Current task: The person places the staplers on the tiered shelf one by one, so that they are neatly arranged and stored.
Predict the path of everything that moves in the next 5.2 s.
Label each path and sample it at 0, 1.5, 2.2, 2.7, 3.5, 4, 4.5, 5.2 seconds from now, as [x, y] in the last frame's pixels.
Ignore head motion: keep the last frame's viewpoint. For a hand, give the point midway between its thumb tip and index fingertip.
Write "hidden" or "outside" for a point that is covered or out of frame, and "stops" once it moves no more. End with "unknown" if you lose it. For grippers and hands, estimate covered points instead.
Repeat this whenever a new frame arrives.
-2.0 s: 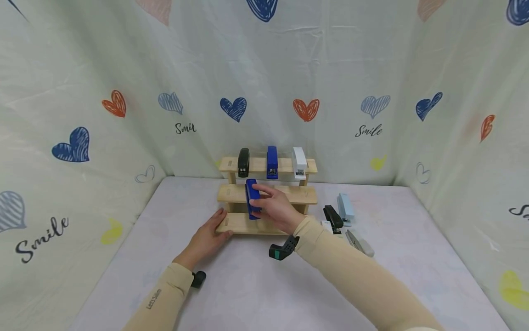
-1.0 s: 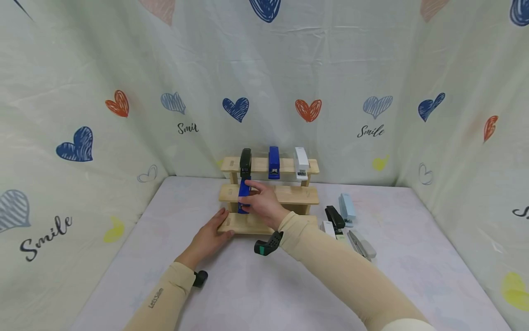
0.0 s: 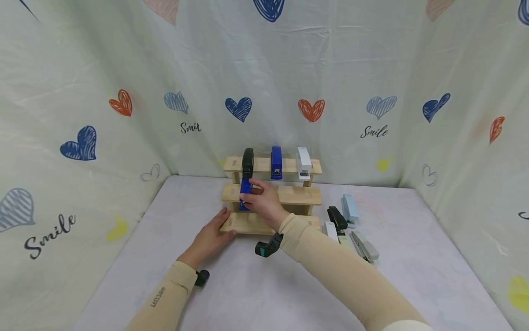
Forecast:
light blue stapler: [350, 209] [350, 209] [351, 209] [351, 209] [350, 209] [350, 209] [353, 208] [360, 200]
right hand: [241, 188] [348, 199] [354, 205] [353, 208] [351, 209] [351, 209] [356, 205] [362, 198]

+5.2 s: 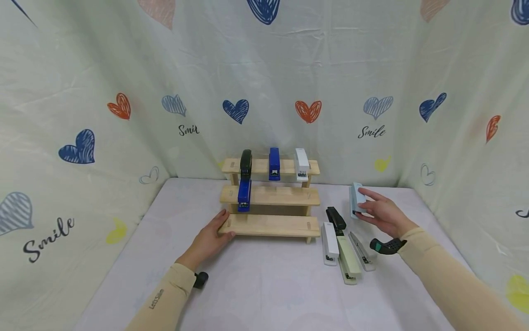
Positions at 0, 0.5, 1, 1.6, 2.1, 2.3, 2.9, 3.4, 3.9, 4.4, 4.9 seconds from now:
light blue stapler: [357, 200] [344, 203] [324, 211] [289, 205] [277, 200] [276, 200] [273, 198] stops
right hand: [360, 198] [346, 201] [325, 208] [288, 204] [274, 195] [272, 195] [269, 192] [269, 191] [270, 192] [299, 198] [356, 221]

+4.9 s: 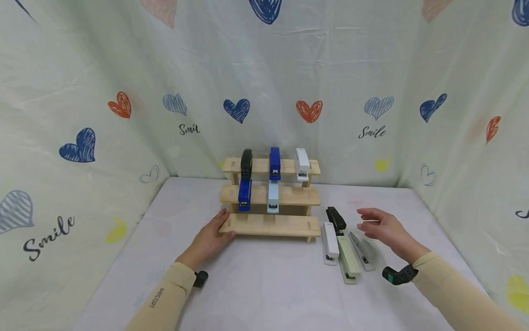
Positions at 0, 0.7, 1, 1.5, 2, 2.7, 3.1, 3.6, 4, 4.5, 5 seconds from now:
right hand: [356, 221] [362, 245] [361, 247] [361, 245] [362, 245] [361, 245] [361, 245] [362, 246] [364, 244] [367, 236] [366, 238]

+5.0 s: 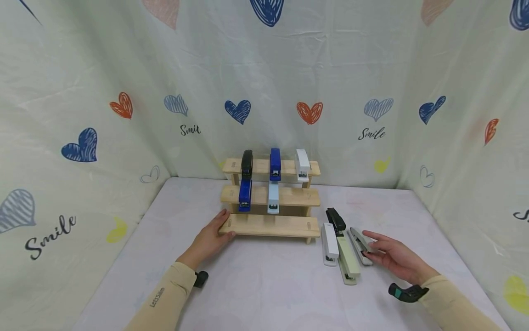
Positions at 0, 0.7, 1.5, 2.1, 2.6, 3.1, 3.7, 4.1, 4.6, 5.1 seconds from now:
gray stapler: [360, 246] [365, 236] [319, 209] [302, 199] stops
right hand: [366, 239] [368, 230] [325, 205] [305, 193] [302, 190] [301, 190] [301, 190] [318, 188] [343, 207] [337, 219]

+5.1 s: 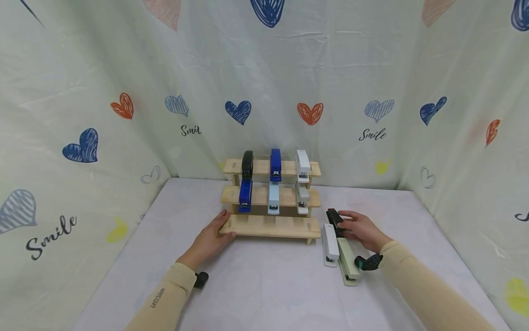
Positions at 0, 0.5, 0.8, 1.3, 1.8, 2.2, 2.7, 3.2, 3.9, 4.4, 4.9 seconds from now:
black stapler: [336, 222] [336, 222] [335, 222] [335, 222] [335, 222] [336, 222] [338, 222] [344, 223] [351, 221] [325, 236] [280, 246]
right hand: [338, 220] [336, 220] [337, 220] [336, 221] [337, 222] [338, 222] [339, 221] [346, 219] [355, 219] [326, 231] [279, 244]

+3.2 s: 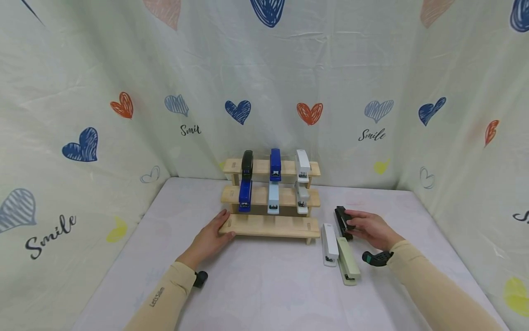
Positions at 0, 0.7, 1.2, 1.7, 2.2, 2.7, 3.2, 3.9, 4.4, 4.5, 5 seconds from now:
black stapler: [344, 222] [351, 221] [324, 236] [280, 246] [257, 234] [248, 230] [244, 229] stops
right hand: [346, 219] [354, 219] [326, 231] [278, 244] [252, 232] [242, 224] [237, 223] [237, 221] [240, 223] [242, 225] [282, 226]

